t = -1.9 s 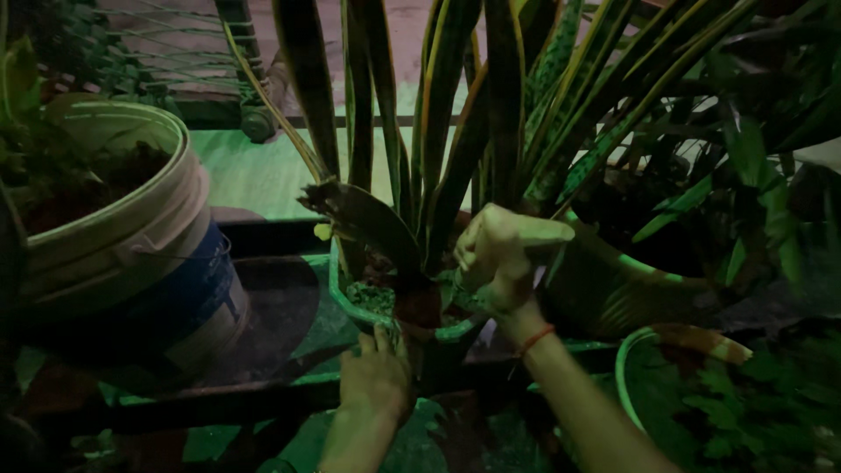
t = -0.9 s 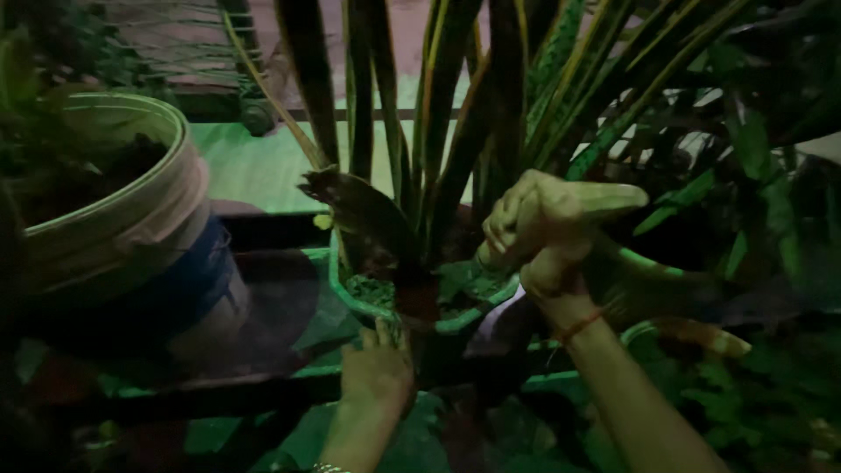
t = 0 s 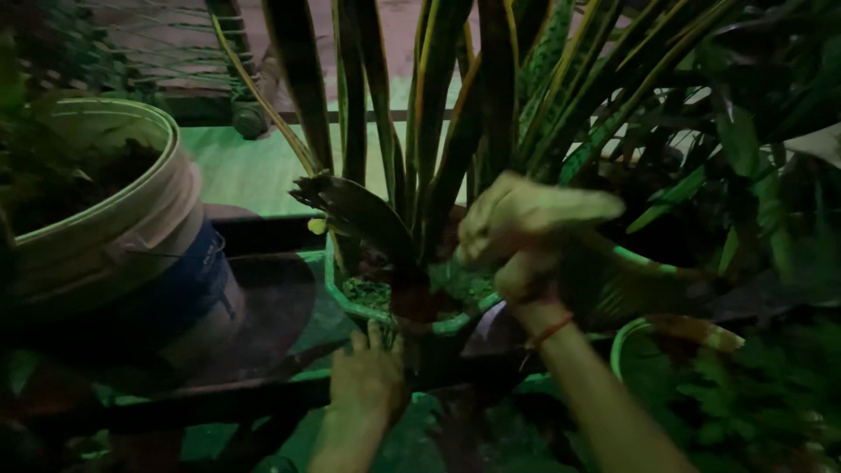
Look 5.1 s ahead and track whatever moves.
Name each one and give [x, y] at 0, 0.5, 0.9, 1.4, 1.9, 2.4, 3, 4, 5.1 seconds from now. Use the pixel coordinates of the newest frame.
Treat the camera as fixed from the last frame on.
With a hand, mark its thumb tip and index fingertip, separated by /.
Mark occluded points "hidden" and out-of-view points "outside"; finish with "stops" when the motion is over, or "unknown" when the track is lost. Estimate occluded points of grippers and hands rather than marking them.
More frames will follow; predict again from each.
wooden-handled hand trowel: [530, 230] [507, 245] [494, 243] [495, 241] [525, 226] [515, 226] [490, 239] [495, 280] [492, 303]
left hand: [387, 372]/[396, 336] [389, 371]/[397, 337] [382, 383]/[395, 340] [382, 373]/[396, 336] [384, 385]/[391, 338] [385, 386]/[394, 335] [435, 333]/[426, 283] [498, 284]/[483, 268] [505, 313]/[501, 272]
right hand: [521, 249]/[498, 249] [510, 233]/[483, 237] [498, 236]/[472, 245] [494, 222]/[461, 237] [531, 200]/[492, 212] [484, 253]/[484, 252] [466, 234]/[458, 248] [523, 287]/[510, 284] [497, 318]/[498, 298]

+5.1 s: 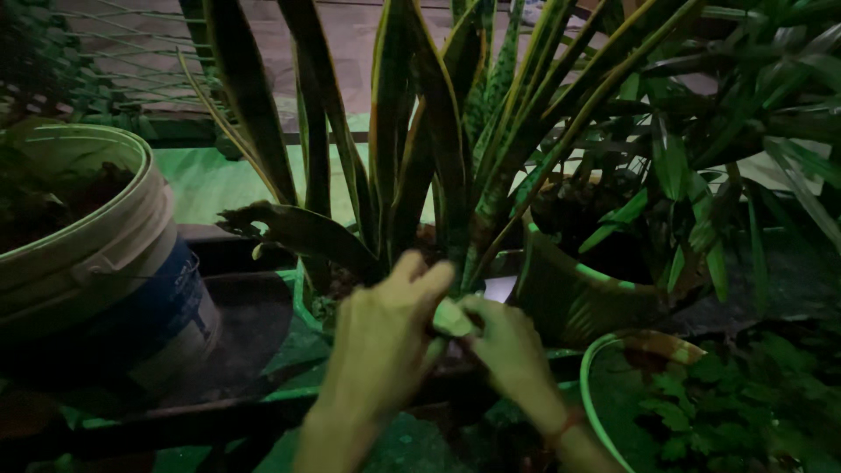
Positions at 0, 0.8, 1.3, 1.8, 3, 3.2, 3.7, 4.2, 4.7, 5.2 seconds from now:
wooden-handled hand trowel: [440, 313] [422, 328] [425, 337] [415, 319] [436, 318] [424, 321] [421, 321] [406, 319] [413, 327] [405, 321]
left hand: [443, 323]/[437, 284] [429, 329]/[428, 298] [438, 346]/[426, 310] [425, 321]/[412, 306] [437, 334]/[423, 301] [431, 335]/[417, 295] [426, 336]/[410, 299] [420, 322]/[408, 296] [428, 328]/[412, 302] [416, 318]/[402, 297]
right hand: [452, 327]/[455, 307] [470, 356]/[476, 348] [445, 396]/[450, 370] [442, 400]/[451, 367] [435, 370]/[436, 357] [438, 373]/[438, 361] [446, 363]/[447, 359] [444, 356]/[441, 349] [437, 356]/[436, 345] [444, 354]/[443, 345]

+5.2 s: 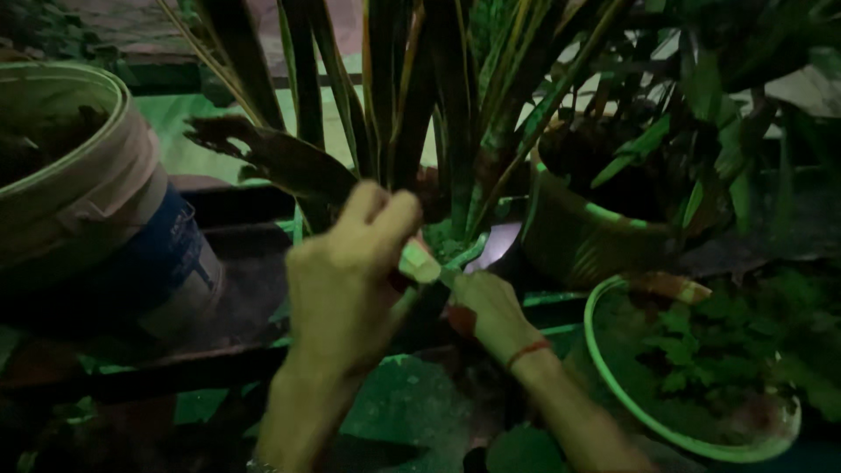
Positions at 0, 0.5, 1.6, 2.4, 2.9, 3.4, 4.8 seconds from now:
wooden-handled hand trowel: [409, 258] [406, 263] [424, 278] [420, 267] [414, 263] [403, 265] [393, 233]
left hand: [420, 256]/[405, 232] [423, 267]/[405, 242] [437, 276]/[418, 249] [426, 261]/[406, 247] [430, 256]/[409, 240] [422, 239]/[405, 238] [403, 244]/[387, 166]
right hand: [449, 304]/[448, 295] [445, 308]/[452, 298] [471, 308]/[450, 279] [474, 307]/[457, 279] [474, 305]/[462, 284] [469, 307]/[441, 266] [476, 307]/[451, 268]

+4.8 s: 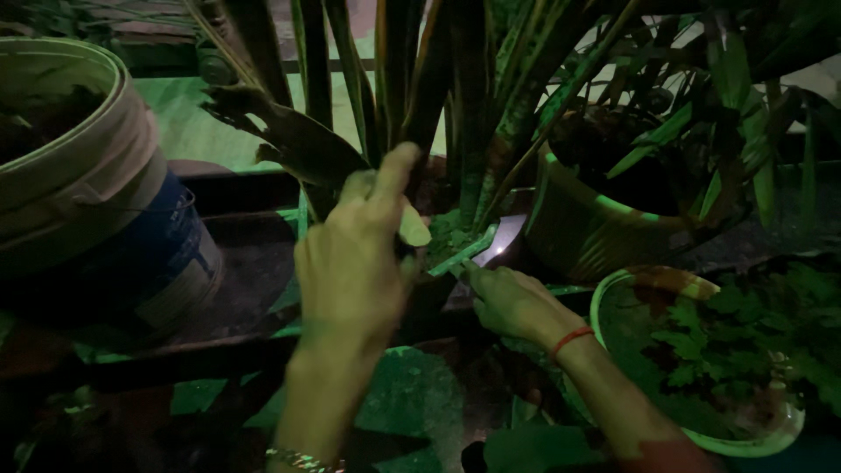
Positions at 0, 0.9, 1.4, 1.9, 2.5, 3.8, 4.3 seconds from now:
wooden-handled hand trowel: [409, 226] [431, 207] [391, 230] [416, 240] [396, 214] [287, 167] [252, 194]
left hand: [418, 238]/[404, 157] [452, 209]/[428, 161] [432, 228]/[415, 182] [436, 220]/[433, 194] [432, 205]/[417, 169] [318, 168]/[302, 141] [292, 194]/[227, 98]
right hand: [486, 304]/[460, 264] [486, 302]/[454, 261] [475, 302]/[449, 259] [488, 306]/[454, 265] [486, 303]/[456, 273] [478, 288]/[460, 263] [377, 295]/[344, 268]

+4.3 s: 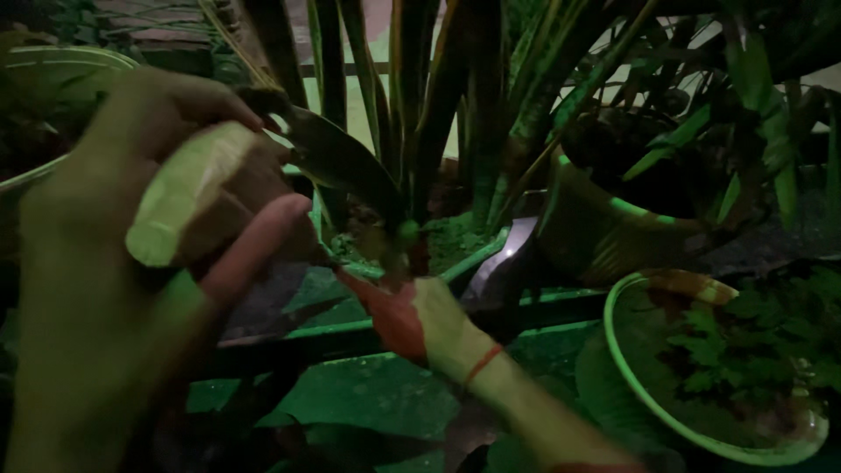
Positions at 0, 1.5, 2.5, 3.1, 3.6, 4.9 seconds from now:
wooden-handled hand trowel: [256, 204] [267, 220] [282, 230] [314, 246] [315, 244] [311, 235]
left hand: [295, 203]/[230, 110] [285, 191]/[258, 184] [304, 200]/[282, 180] [348, 214]/[328, 188] [339, 210]/[321, 180] [333, 197]/[314, 183]
right hand: [382, 299]/[349, 273] [442, 275]/[424, 234] [441, 285]/[423, 238] stops

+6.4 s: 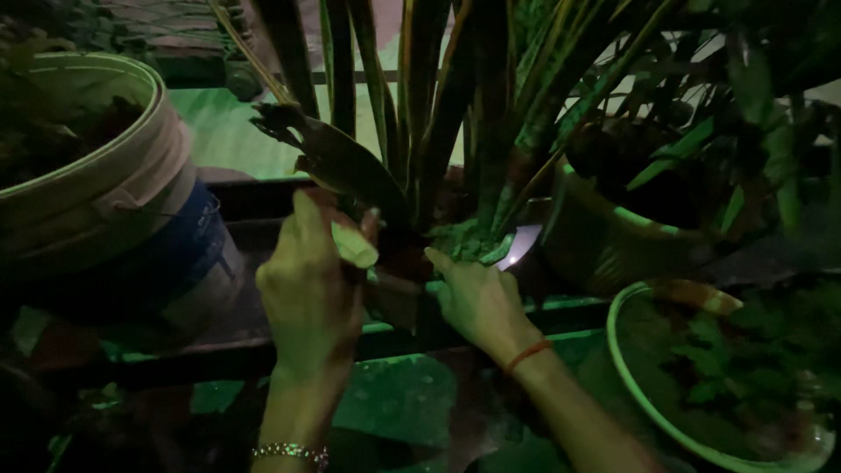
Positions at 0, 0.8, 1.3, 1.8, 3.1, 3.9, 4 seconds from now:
wooden-handled hand trowel: [352, 243] [370, 219] [368, 206] [385, 206] [390, 228] [403, 233] [410, 234]
left hand: [370, 216]/[320, 193] [401, 220]/[357, 202] [412, 228]/[363, 191] [411, 236]/[396, 202] [415, 248]/[398, 228] [434, 253]/[411, 222] [440, 254]/[417, 225]

